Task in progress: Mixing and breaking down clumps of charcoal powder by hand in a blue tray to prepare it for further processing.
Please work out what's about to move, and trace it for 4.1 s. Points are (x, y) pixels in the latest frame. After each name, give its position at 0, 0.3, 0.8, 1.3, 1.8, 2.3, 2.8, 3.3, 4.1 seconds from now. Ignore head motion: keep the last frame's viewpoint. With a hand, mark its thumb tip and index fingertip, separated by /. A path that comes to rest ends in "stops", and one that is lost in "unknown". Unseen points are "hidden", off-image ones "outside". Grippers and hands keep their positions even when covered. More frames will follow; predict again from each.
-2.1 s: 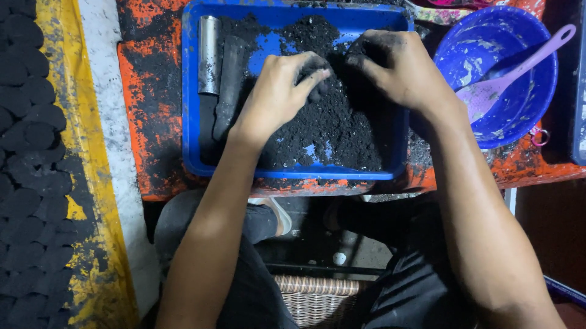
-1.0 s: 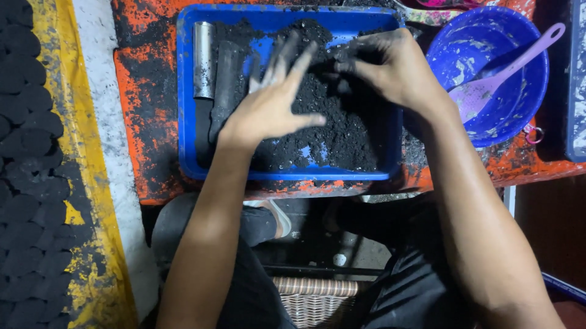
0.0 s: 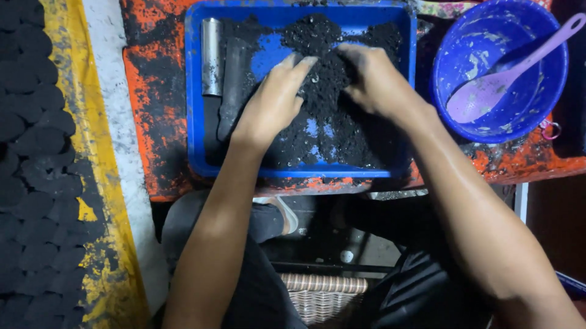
left hand: (295, 99)/(312, 56) (306, 92)/(313, 57) (319, 84)/(320, 59) (321, 77)/(333, 51) (321, 73)/(319, 52) (312, 83)/(306, 58) (299, 107)/(309, 66) (288, 114)/(283, 74) (263, 105)/(258, 109)
right hand: (347, 84)/(330, 52) (349, 77)/(345, 62) (348, 71)/(344, 71) (351, 63)/(344, 54) (340, 62)/(345, 55) (332, 68)/(362, 82) (346, 95)/(338, 57) (343, 95)/(331, 61) (318, 134)/(306, 132)

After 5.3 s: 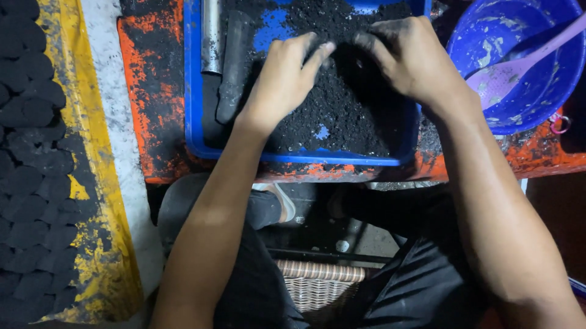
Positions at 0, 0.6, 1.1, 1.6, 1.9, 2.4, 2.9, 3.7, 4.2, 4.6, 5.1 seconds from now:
black charcoal powder: (339, 87) (334, 73) (331, 74) (322, 81) (329, 81) (345, 88) (340, 87) (346, 78) (341, 77) (327, 80) (333, 84)
left hand: (332, 45)/(313, 68) (310, 61)/(309, 33) (294, 94)/(287, 48) (295, 106)/(286, 70) (282, 131)/(285, 114) (340, 67)/(337, 57) (334, 54)/(333, 44) (327, 49)/(325, 43) (317, 48)/(315, 42) (303, 61)/(290, 48) (291, 142)/(291, 119)
right hand: (357, 37)/(387, 61) (312, 126)/(289, 118) (327, 121)/(313, 122) (351, 94)/(343, 87) (363, 43)/(373, 52) (378, 41)/(374, 27) (379, 40)/(373, 39) (338, 137)/(318, 124) (311, 123)/(319, 123) (338, 90)/(340, 90) (373, 68)/(360, 57)

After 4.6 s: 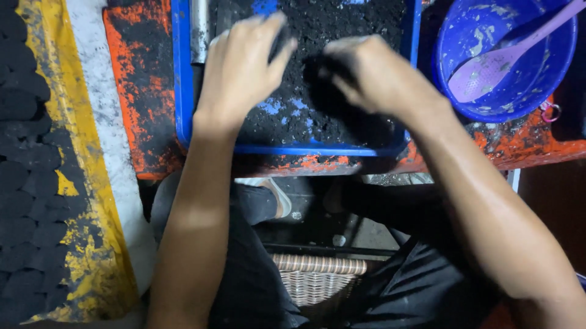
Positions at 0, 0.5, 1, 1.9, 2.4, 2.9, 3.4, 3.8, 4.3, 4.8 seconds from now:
black charcoal powder: (319, 66) (324, 71) (328, 70) (327, 70) (321, 68) (322, 71) (328, 75) (342, 80) (346, 88) (345, 80)
dark gray rod: (226, 20) (226, 20) (226, 20) (226, 20) (226, 20) (227, 51) (225, 58) stops
left hand: (294, 46)/(280, 33) (283, 132)/(283, 108) (277, 121)/(291, 124) (292, 79)/(270, 34) (246, 83)/(256, 65) (236, 91)/(249, 89) (304, 30)/(305, 11) outside outside outside
right hand: (330, 76)/(332, 76) (365, 52)/(351, 41) (361, 52)/(361, 37) (348, 50)/(366, 5) (388, 35)/(365, 19) (389, 32)/(377, 28) (380, 23)/(380, 22) (332, 19)/(324, 9) (326, 41)/(320, 11) (342, 17)/(336, 7)

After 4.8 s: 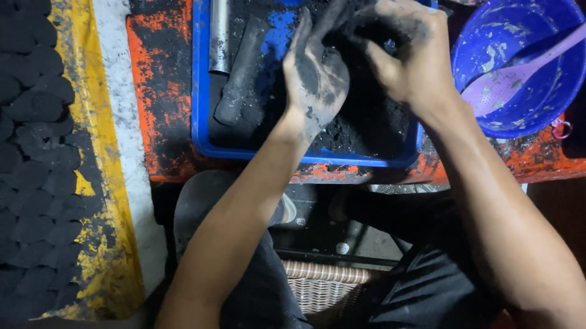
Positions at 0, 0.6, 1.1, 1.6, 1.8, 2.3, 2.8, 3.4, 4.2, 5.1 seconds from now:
black charcoal powder: (359, 96) (355, 97) (357, 94) (357, 95) (347, 89) (342, 85) (344, 85) (342, 83) (344, 84) (346, 63)
left hand: (309, 15)/outside (336, 35)/(339, 12) (361, 50)/(361, 41) (339, 34)/(353, 10) (348, 48)/(346, 42) (335, 95)/(337, 31) (313, 64)/(319, 54) (319, 64)/(321, 23) (330, 49)/(332, 27) (359, 70)/(325, 26)
right hand: (359, 37)/(354, 28) (371, 20)/(378, 13) (399, 15)/(404, 3) (376, 46)/(371, 11) (361, 123)/(368, 32) (362, 90)/(347, 49) (377, 70)/(367, 69) (365, 70)/(366, 28) (380, 49)/(377, 44) (326, 109)/(355, 35)

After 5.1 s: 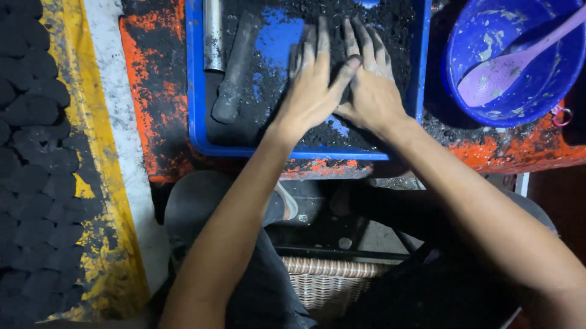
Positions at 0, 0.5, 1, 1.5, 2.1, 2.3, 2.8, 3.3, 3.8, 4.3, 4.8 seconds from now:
black charcoal powder: (341, 55) (340, 74) (340, 74) (340, 78) (341, 78) (341, 79) (340, 75) (338, 70) (332, 31) (333, 62) (340, 66)
left hand: (354, 61)/(318, 18) (323, 52)/(315, 20) (326, 41)/(318, 61) (319, 52)/(329, 25) (338, 39)/(331, 35) (331, 40)/(312, 59) (323, 40)/(315, 30) (340, 46)/outside (342, 27)/(318, 12) (326, 20)/(319, 14) outside/(304, 1)
right hand: (322, 103)/(349, 27) (369, 73)/(358, 21) (353, 43)/(358, 45) (347, 47)/(351, 37) (354, 56)/(350, 27) (365, 50)/(369, 52) (369, 44)/(360, 39) (343, 120)/(363, 8) (325, 75)/(337, 15) (354, 63)/(338, 21) (352, 18)/(346, 26)

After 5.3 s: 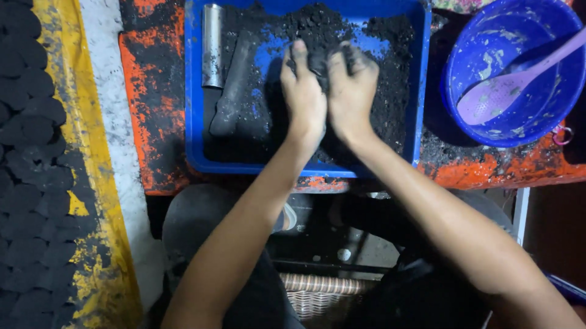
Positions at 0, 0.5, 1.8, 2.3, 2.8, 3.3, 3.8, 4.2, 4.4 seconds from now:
black charcoal powder: (322, 69) (332, 81) (327, 103) (339, 101) (336, 103) (339, 100) (336, 98) (329, 103) (338, 107)
left hand: (297, 46)/(309, 48) (310, 57)/(317, 40) (313, 53)/(300, 21) (326, 60)/(321, 36) (322, 70)/(315, 52) (320, 60)/(309, 37) (317, 63)/(308, 42) (318, 62)/(310, 40) (331, 66)/(322, 43)
right hand: (354, 36)/(356, 63) (345, 78)/(344, 79) (349, 95)/(352, 50) (336, 69)/(328, 34) (347, 70)/(356, 68) (365, 155)/(381, 142) (348, 149)/(357, 143) (367, 108)/(369, 108) (355, 77)/(366, 77)

